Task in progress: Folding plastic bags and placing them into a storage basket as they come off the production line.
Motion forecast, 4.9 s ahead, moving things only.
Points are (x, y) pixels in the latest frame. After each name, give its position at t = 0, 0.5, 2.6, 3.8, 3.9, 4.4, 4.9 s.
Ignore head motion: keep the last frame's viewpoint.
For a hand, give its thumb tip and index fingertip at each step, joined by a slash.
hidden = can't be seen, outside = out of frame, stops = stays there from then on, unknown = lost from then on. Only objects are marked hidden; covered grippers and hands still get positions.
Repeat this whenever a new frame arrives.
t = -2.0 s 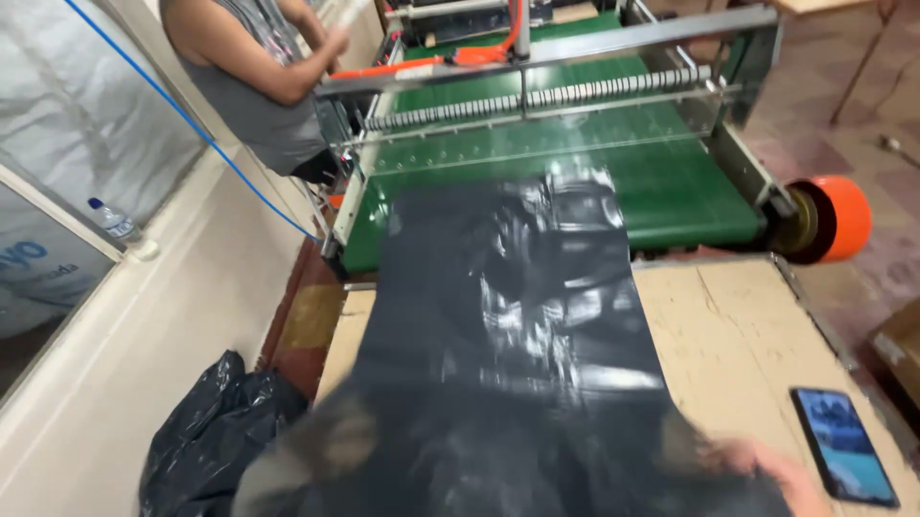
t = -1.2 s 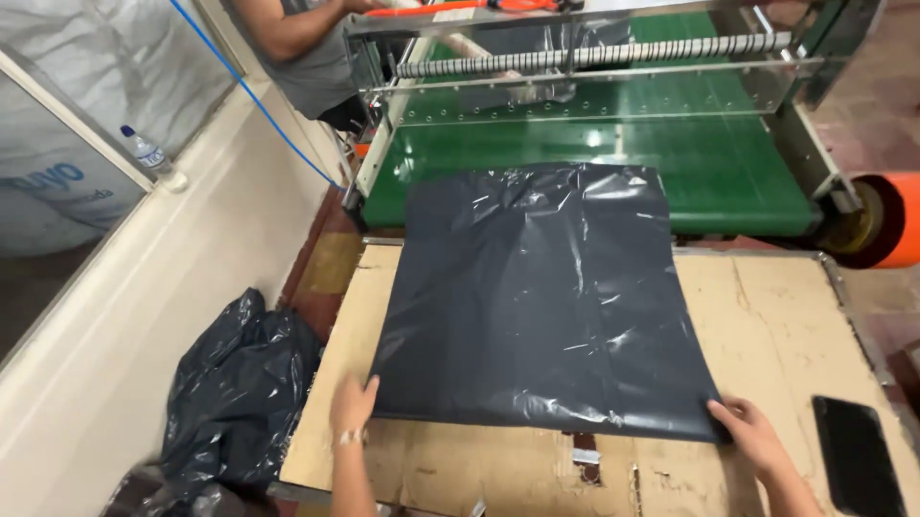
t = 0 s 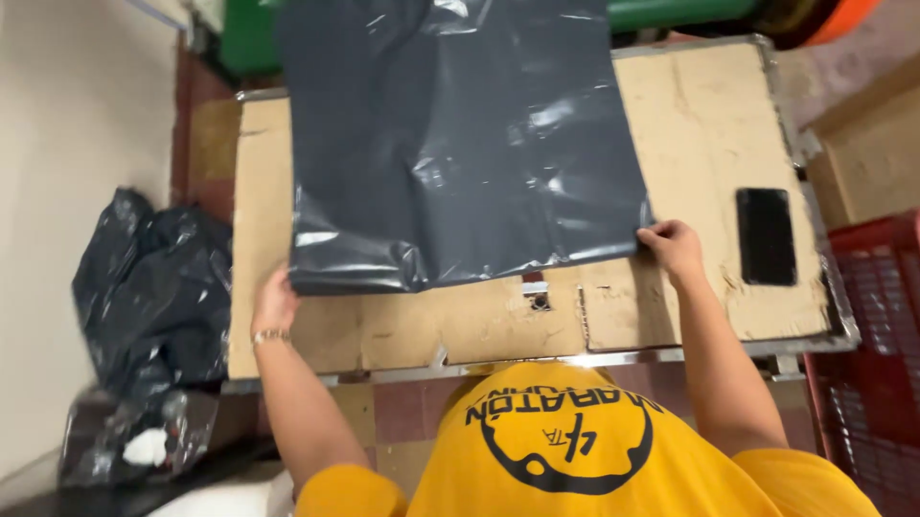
black plastic bag stack: (460, 136) (469, 151) (475, 203) (457, 222) (465, 227) (445, 242) (441, 257)
left hand: (294, 263)/(303, 259) (301, 295)/(307, 300) (358, 152)/(344, 135) (337, 150)/(321, 127) (319, 146)/(315, 129) (293, 243)/(289, 242) (355, 327)/(342, 311)
right hand: (638, 232)/(653, 229) (679, 246)/(688, 232) (621, 95)/(610, 100) (573, 115)/(576, 88) (596, 104)/(592, 90) (693, 187)/(703, 183) (622, 304)/(634, 284)

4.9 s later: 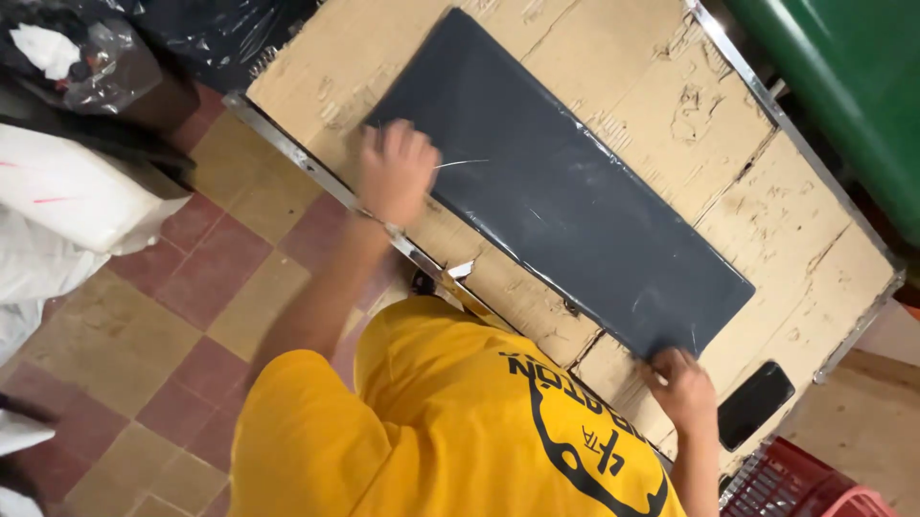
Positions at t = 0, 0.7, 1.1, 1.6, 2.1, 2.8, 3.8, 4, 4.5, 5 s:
black plastic bag stack: (553, 194) (551, 200) (556, 197) (567, 208) (560, 284) (644, 288) (640, 331) (772, 471) outside outside
left hand: (426, 178)/(431, 153) (577, 215)/(584, 165) (566, 172)/(565, 104) (469, 209)/(470, 204) (580, 213)/(551, 242) (568, 238)/(556, 220) (711, 332)/(713, 311) outside outside (747, 464)/(754, 450)
right hand: (637, 364)/(659, 357) (609, 251)/(654, 225) (645, 236)/(700, 220) (564, 280)/(596, 247) (538, 323)/(534, 302) (572, 343)/(569, 342) (628, 375)/(637, 370) (712, 458)/(727, 448) outside outside

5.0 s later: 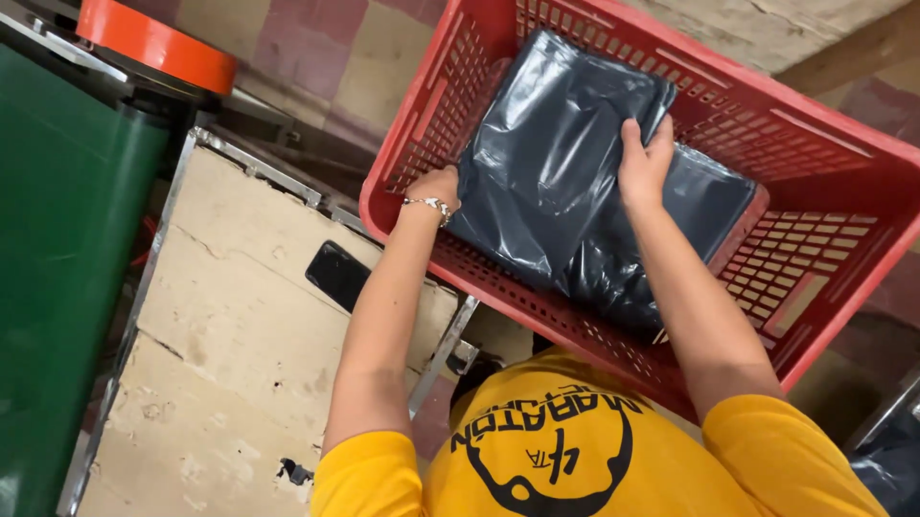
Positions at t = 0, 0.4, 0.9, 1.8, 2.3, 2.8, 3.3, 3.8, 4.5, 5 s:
black plastic bag stack: (553, 158) (542, 160) (526, 158) (513, 195) (513, 195) hidden hidden hidden hidden hidden
left hand: (458, 203)/(449, 183) (455, 187)/(446, 174) (490, 244)/(475, 242) (453, 408)/(445, 400) outside outside outside (215, 515)/outside (199, 492)/(203, 492) (103, 438)/(130, 426)
right hand: (631, 119)/(644, 105) (610, 141)/(656, 97) (480, 189)/(471, 131) (453, 177)/(441, 152) (161, 471)/(154, 459) (245, 416)/(231, 388) (264, 394)/(248, 371) (248, 413)/(240, 381) (254, 409)/(240, 383) (266, 404)/(246, 383)

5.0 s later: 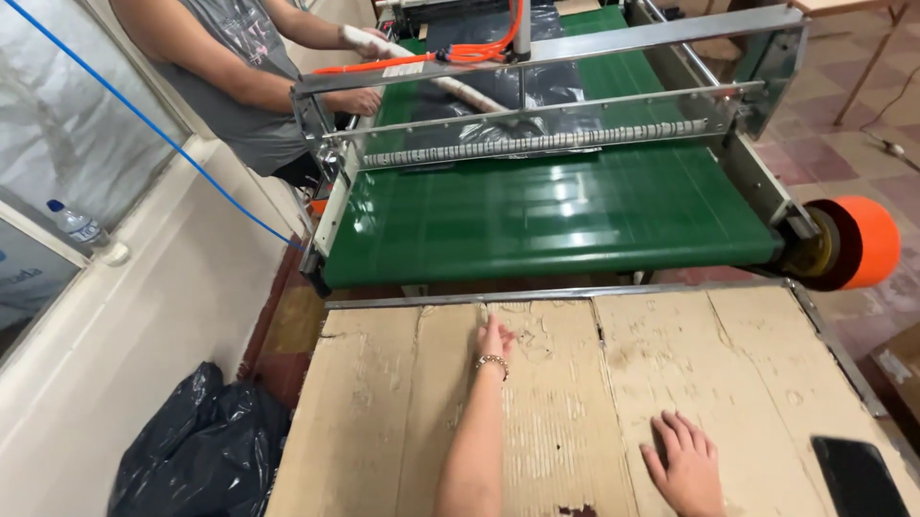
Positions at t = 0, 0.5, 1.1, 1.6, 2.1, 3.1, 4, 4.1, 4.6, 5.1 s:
black plastic bag stack: (500, 89) (500, 89) (518, 283) (526, 436) (523, 377) (536, 393) (543, 428) (547, 412) (542, 381) (526, 365)
left hand: (491, 310)/(501, 325) (477, 285)/(495, 288) (472, 379)/(471, 381) unknown
right hand: (643, 449)/(655, 418) (641, 448)/(653, 416) (655, 432)/(677, 404) (821, 507)/(870, 465) (719, 373)/(725, 368) (751, 503)/(759, 515) outside outside/(565, 514) (576, 390)/(583, 356) (609, 284)/(641, 269)

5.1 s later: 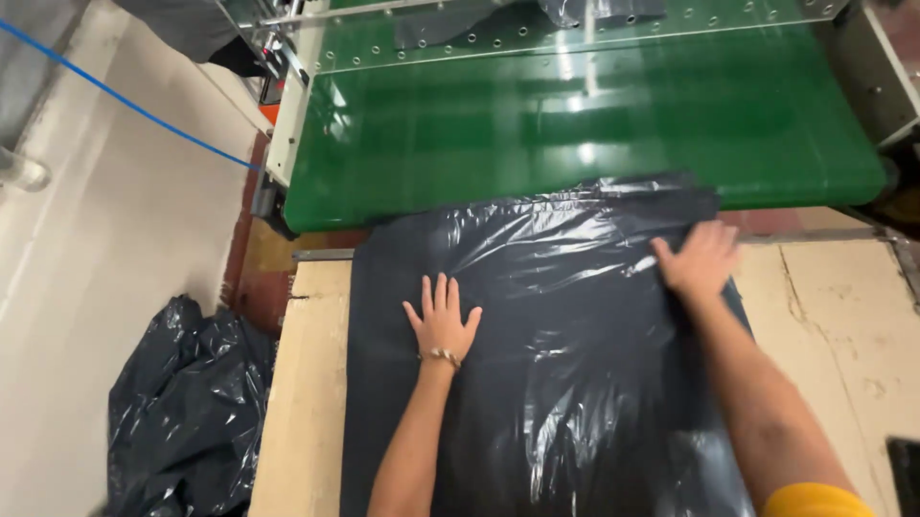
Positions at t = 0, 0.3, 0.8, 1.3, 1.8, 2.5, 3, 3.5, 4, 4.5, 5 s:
black plastic bag stack: (546, 366) (547, 363) (576, 442) (578, 447) (583, 447) (560, 439) (542, 446) (537, 457) (543, 451) (549, 439) (570, 482)
left hand: (477, 309)/(457, 281) (477, 304)/(487, 301) (334, 324)/(364, 312) (377, 346)/(371, 337) (510, 352)/(488, 311) (359, 382)/(356, 384) outside outside/(544, 474) (565, 430)/(556, 387) (443, 467)/(400, 416) outside
right hand: (652, 240)/(695, 221) (691, 210)/(698, 205) (762, 347)/(749, 342) (757, 378)/(747, 365) (580, 363)/(594, 312) (820, 374)/(841, 381) (776, 513)/(784, 515) outside/(555, 464) (550, 434)/(567, 379) (703, 419)/(752, 383) outside

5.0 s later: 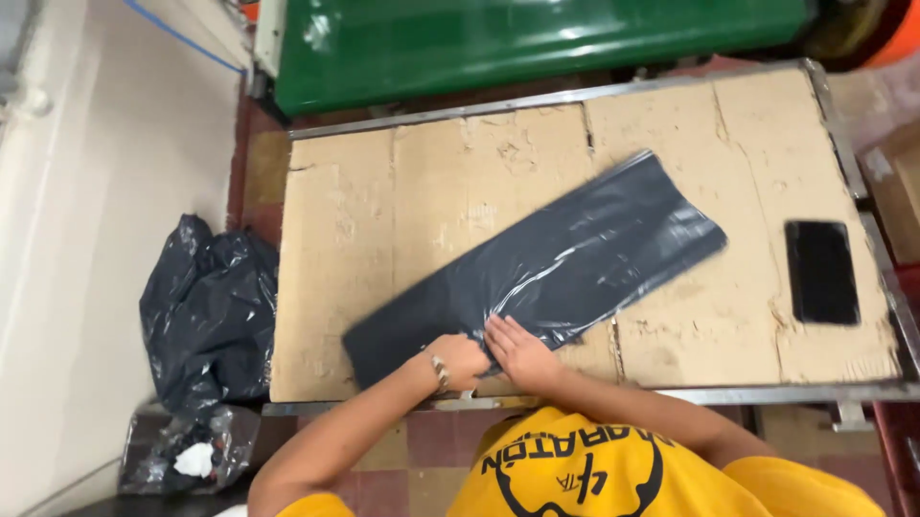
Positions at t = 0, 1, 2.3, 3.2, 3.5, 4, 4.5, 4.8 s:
black plastic bag stack: (535, 280) (606, 257) outside outside outside outside outside hidden
left hand: (484, 371)/(475, 370) (527, 255)/(511, 267) outside outside outside outside (636, 378)/(636, 376) (525, 353)/(528, 352)
right hand: (490, 374)/(486, 334) (614, 341)/(616, 338) outside outside outside outside (687, 249)/(694, 234) (653, 246)/(673, 222)

